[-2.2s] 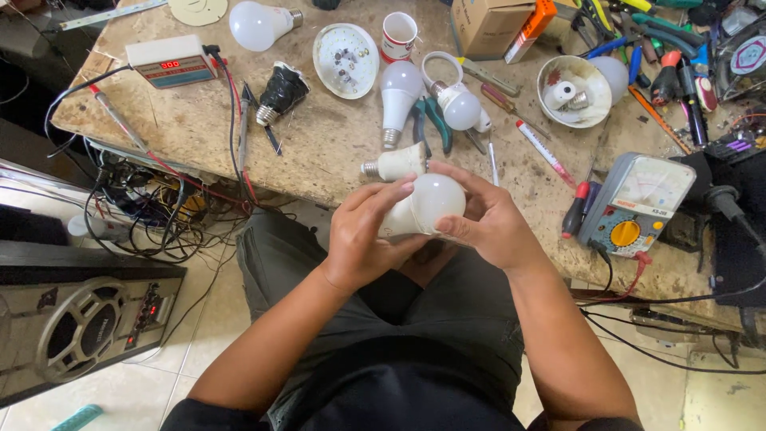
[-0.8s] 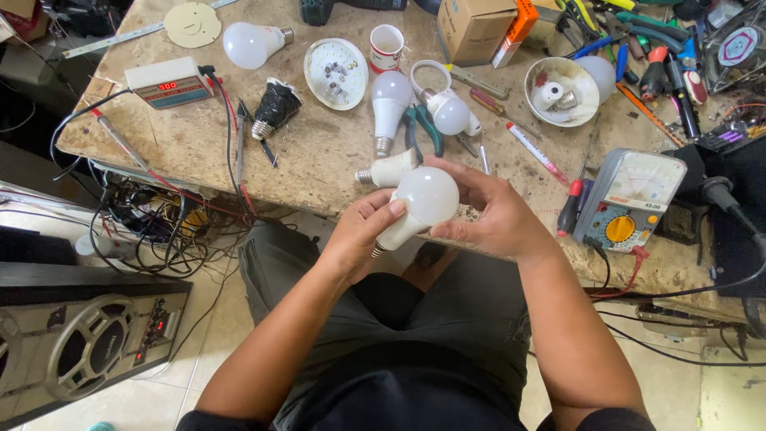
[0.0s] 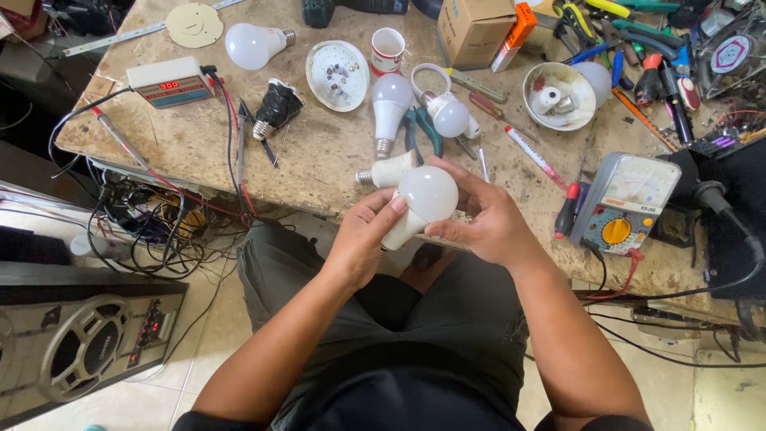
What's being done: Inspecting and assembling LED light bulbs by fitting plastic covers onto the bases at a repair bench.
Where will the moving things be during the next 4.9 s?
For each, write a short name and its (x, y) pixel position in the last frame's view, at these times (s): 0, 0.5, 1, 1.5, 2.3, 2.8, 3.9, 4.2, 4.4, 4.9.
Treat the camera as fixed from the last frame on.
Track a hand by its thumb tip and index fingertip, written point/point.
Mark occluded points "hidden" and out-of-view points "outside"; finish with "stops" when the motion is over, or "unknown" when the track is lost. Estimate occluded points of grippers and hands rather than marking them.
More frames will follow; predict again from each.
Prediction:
clean white LED bulb base: (403, 226) (405, 225) (420, 205) (430, 196) (436, 184) (442, 198) (438, 197) stops
frosted plastic dome cover: (429, 193) (436, 190) (452, 187) (459, 185) (477, 191) (470, 194) stops
left hand: (403, 197)/(412, 191) (403, 183)/(427, 189) (447, 218)/(426, 173) (445, 216)/(447, 166) (445, 200)/(453, 153) (454, 215)/(464, 170) (454, 221)/(452, 167) stops
right hand: (428, 233)/(435, 161) (449, 224)/(449, 159) (469, 203)/(464, 160) (477, 177)/(464, 172) (497, 163)/(469, 179) (478, 161)/(457, 171) (470, 181)/(459, 163) (469, 180)/(460, 169) (469, 180)/(455, 169) (469, 179)/(461, 168)

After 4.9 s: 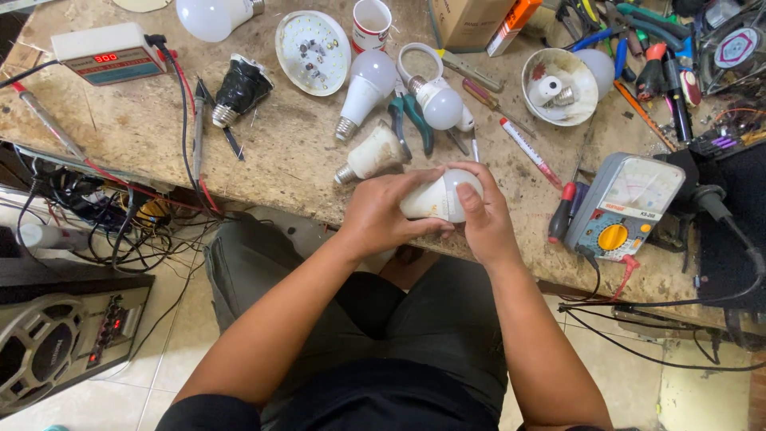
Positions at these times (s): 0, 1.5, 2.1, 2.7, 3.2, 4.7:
clean white LED bulb base: (425, 201) (423, 204) (409, 203) (421, 204) (421, 202) (417, 207)
frosted plastic dome cover: (462, 195) (455, 171) (441, 167) (449, 173) (450, 171) (450, 183)
left hand: (446, 226)/(442, 170) (432, 170)/(447, 171) (411, 158)/(438, 177) (409, 164)/(423, 171) (442, 180)/(436, 174) (438, 197)/(428, 174)
right hand: (463, 181)/(453, 166) (482, 180)/(471, 137) (463, 191)/(466, 135) (454, 213)/(474, 144) (444, 209)/(471, 147) (455, 218)/(472, 160)

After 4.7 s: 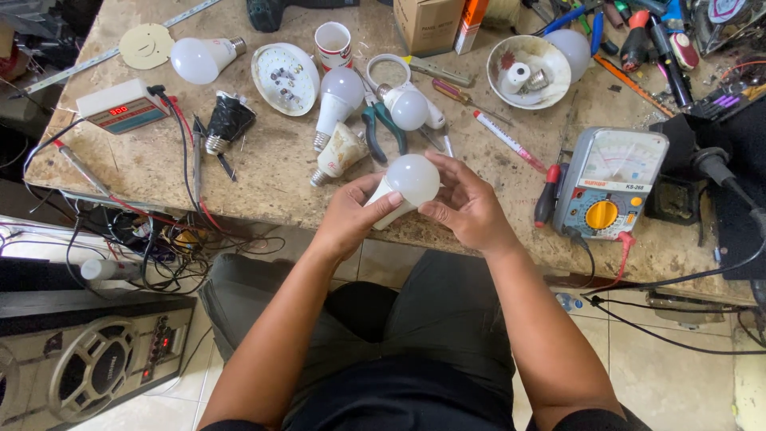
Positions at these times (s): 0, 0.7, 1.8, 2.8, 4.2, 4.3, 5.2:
left hand: (402, 193)/(398, 173) (405, 213)/(374, 166) (401, 212)/(369, 167) (405, 214)/(377, 174) (368, 179)/(391, 167) (368, 180)/(391, 167) (377, 176)/(397, 172)
right hand: (423, 212)/(430, 155) (417, 212)/(430, 156) (417, 212)/(431, 154) (428, 209)/(440, 151) (410, 207)/(418, 143) (410, 208)/(418, 144) (406, 219)/(422, 151)

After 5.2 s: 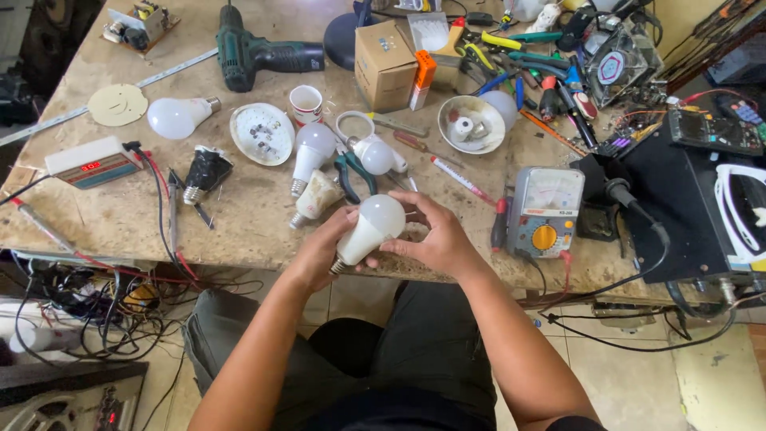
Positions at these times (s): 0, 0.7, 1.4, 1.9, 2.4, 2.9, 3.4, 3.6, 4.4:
clean white LED bulb base: (356, 245) (350, 235) (329, 224) (322, 223) (303, 229) (292, 238) (293, 237) (291, 235) (293, 248)
frosted plastic dome cover: (382, 217) (394, 228) (384, 222) (392, 222) (391, 226) (387, 228) (387, 227) (386, 226) (392, 224)
left hand: (354, 214)/(370, 210) (392, 250)/(373, 206) (378, 251)/(363, 212) (369, 253)/(346, 206) (367, 254)/(355, 221) stops
right hand: (383, 251)/(392, 190) (383, 255)/(411, 219) (375, 246)/(393, 200) (381, 247)/(408, 205) (382, 248)/(407, 219) (381, 250)/(402, 220) (378, 250)/(401, 217) (379, 249)/(402, 218) (386, 252)/(413, 212)

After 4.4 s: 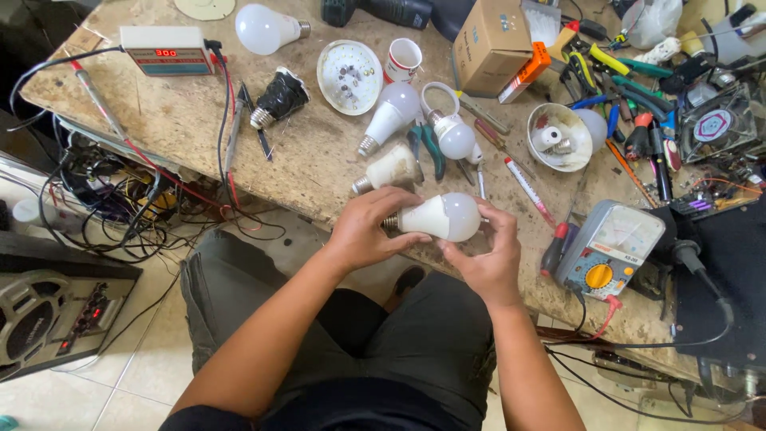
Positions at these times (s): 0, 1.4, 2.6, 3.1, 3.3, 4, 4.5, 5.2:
clean white LED bulb base: (423, 218) (546, 211) stops
frosted plastic dome cover: (461, 217) (494, 208) (478, 212) (492, 218) (473, 218) (443, 204) (452, 198) (492, 188)
stained off-white LED bulb base: (390, 169) (394, 161) (415, 212) (403, 179) (407, 190) (407, 196) (404, 201) (393, 177)
left hand: (426, 239)/(422, 202) (388, 184)/(379, 141) (414, 239)/(409, 196) (398, 197)/(394, 163) (394, 197)/(404, 169) (402, 208)/(413, 174) (409, 223)/(399, 178) (396, 199)/(384, 162)
right hand: (439, 242)/(483, 211) (469, 231)/(518, 205) (454, 235)/(502, 203) (464, 237)/(508, 201) (444, 243)/(486, 199) (418, 236)/(460, 177) (429, 230)/(458, 167) (460, 206)/(506, 157)

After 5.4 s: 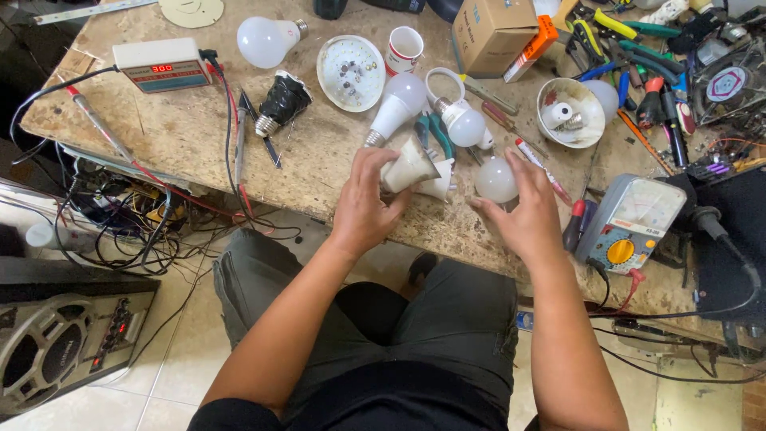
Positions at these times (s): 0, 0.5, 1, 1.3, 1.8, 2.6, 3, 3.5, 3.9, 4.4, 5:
clean white LED bulb base: (437, 181) (444, 182) (573, 64) (587, 18) (602, 10) (598, 34) (610, 28) (610, 21) (600, 29) (610, 15) (614, 6)
stained off-white LED bulb base: (407, 168) (404, 162) (448, 37) (487, 9) (502, 42) (500, 43) (510, 50) (506, 56) (506, 54) (502, 56) (500, 59)
left hand: (411, 189)/(397, 156) (409, 183)/(395, 146) (463, 63)/(434, 19) (492, 33)/(485, 17) (497, 58)/(499, 29) (504, 78)/(505, 49) (516, 85)/(513, 51) (508, 93)/(500, 55) (509, 88)/(495, 47) (510, 90)/(491, 45) (505, 96)/(487, 47)
right hand: (475, 204)/(509, 150) (433, 208)/(436, 164) (560, 76)/(573, 43) (595, 41)/(559, 34) (598, 56)/(554, 39) (585, 60)/(557, 46) (587, 62)/(559, 43) (593, 58)/(569, 37) (561, 57)/(570, 36) (586, 61)/(588, 28) (576, 59)/(579, 33)

